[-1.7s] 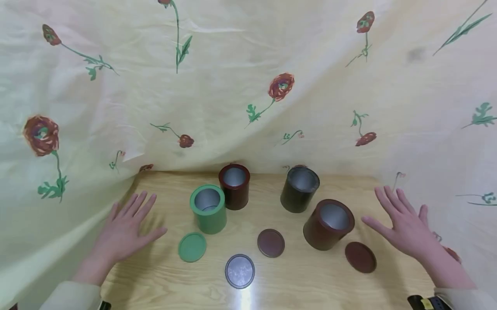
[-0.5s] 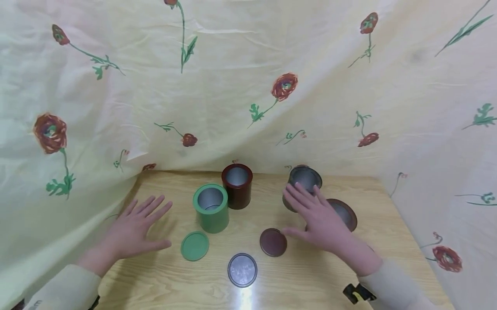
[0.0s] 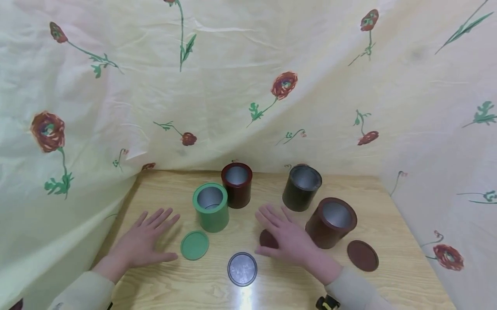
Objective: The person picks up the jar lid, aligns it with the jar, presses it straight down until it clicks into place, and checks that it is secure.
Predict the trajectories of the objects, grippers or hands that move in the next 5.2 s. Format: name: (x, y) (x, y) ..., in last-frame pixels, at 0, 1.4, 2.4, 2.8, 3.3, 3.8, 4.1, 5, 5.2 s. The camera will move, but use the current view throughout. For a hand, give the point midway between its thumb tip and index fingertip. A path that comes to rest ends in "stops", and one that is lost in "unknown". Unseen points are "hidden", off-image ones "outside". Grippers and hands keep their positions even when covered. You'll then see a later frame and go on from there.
green round lid: (195, 245) (195, 245) (198, 254) (199, 259) (202, 261) (204, 263) (206, 259) (208, 239) (209, 228)
left hand: (186, 236) (196, 245) (200, 254) (202, 259) (206, 262) (208, 265) (209, 261) (210, 241) (209, 231)
right hand: (264, 231) (223, 257) (217, 261) (215, 261) (216, 261) (218, 263) (220, 260) (225, 240) (225, 229)

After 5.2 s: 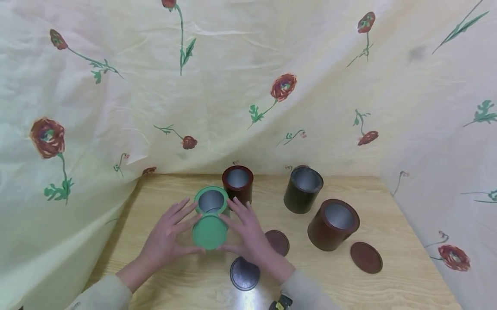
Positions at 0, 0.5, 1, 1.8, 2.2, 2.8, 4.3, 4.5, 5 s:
green round lid: (210, 232) (211, 213) (210, 203) stops
left hand: (210, 234) (211, 215) (212, 204) (213, 199) (213, 199) stops
right hand: (226, 232) (227, 214) (226, 203) stops

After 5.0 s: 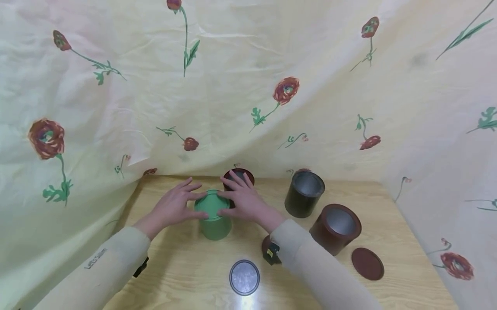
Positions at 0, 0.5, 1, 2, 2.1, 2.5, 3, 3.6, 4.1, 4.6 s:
left hand: (216, 205) (216, 205) (215, 204) (211, 234) (212, 238) (216, 256) (229, 269) (242, 273) (246, 276) (248, 275)

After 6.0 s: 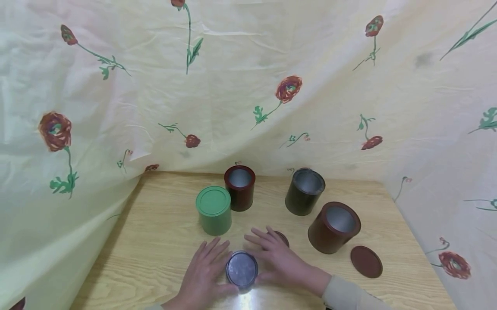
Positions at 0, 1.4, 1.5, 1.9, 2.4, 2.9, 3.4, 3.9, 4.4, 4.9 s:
glossy black round lid: (241, 270) (255, 225) (257, 221) (270, 206) (292, 193) (305, 184) (309, 179) stops
left hand: (244, 273) (256, 226) (258, 221) (271, 206) (292, 191) (305, 181) (310, 177) stops
right hand: (257, 266) (273, 224) (275, 221) (288, 207) (308, 194) (322, 185) (328, 180) stops

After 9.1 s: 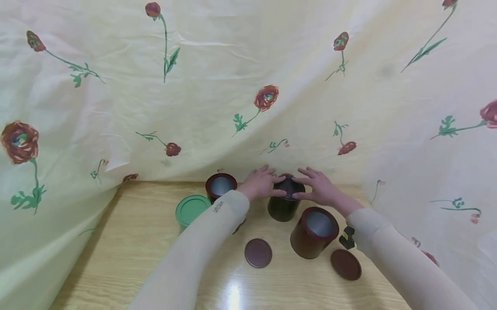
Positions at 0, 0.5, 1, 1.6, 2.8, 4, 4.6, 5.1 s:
right hand: (302, 187) (302, 188) (297, 186) (287, 208) (270, 247) (271, 248) (268, 250) (267, 251)

